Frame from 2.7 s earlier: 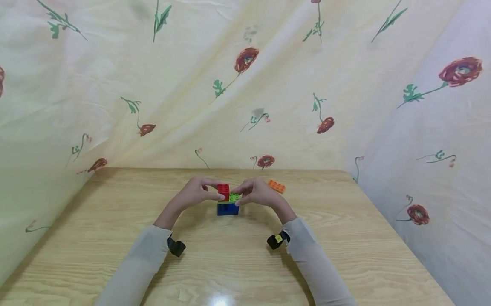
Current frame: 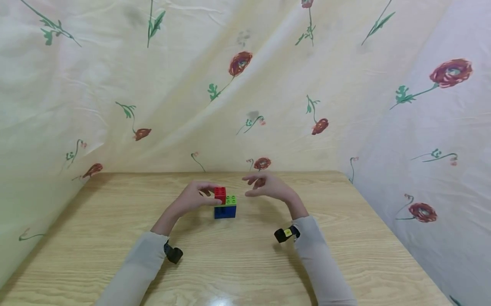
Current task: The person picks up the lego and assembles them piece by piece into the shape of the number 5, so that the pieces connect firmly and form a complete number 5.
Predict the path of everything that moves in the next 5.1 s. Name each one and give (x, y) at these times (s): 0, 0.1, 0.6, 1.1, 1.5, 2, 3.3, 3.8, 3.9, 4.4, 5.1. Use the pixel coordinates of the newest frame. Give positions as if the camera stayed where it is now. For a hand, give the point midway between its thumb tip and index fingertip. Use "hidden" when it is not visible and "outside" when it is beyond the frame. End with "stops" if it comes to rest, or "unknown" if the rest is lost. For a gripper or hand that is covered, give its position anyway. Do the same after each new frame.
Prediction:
flat orange lego plate: (273, 188) (273, 188) (273, 188) (272, 187) (271, 188) (269, 189) (240, 180) (231, 183) (230, 183) (227, 184) (227, 186)
right hand: (252, 188) (259, 183) (281, 182) (283, 187) (283, 191) (281, 193) (251, 181) (242, 184) (241, 184) (238, 185) (238, 187)

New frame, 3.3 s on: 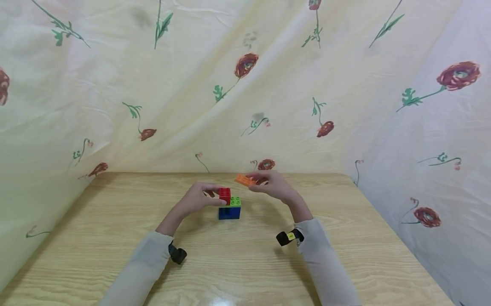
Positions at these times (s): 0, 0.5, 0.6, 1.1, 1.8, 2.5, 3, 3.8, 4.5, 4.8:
flat orange lego plate: (245, 181) (237, 184) (236, 184) (232, 185) (231, 187) stops
right hand: (255, 182) (247, 185) (246, 185) (243, 186) (243, 188) (242, 191) stops

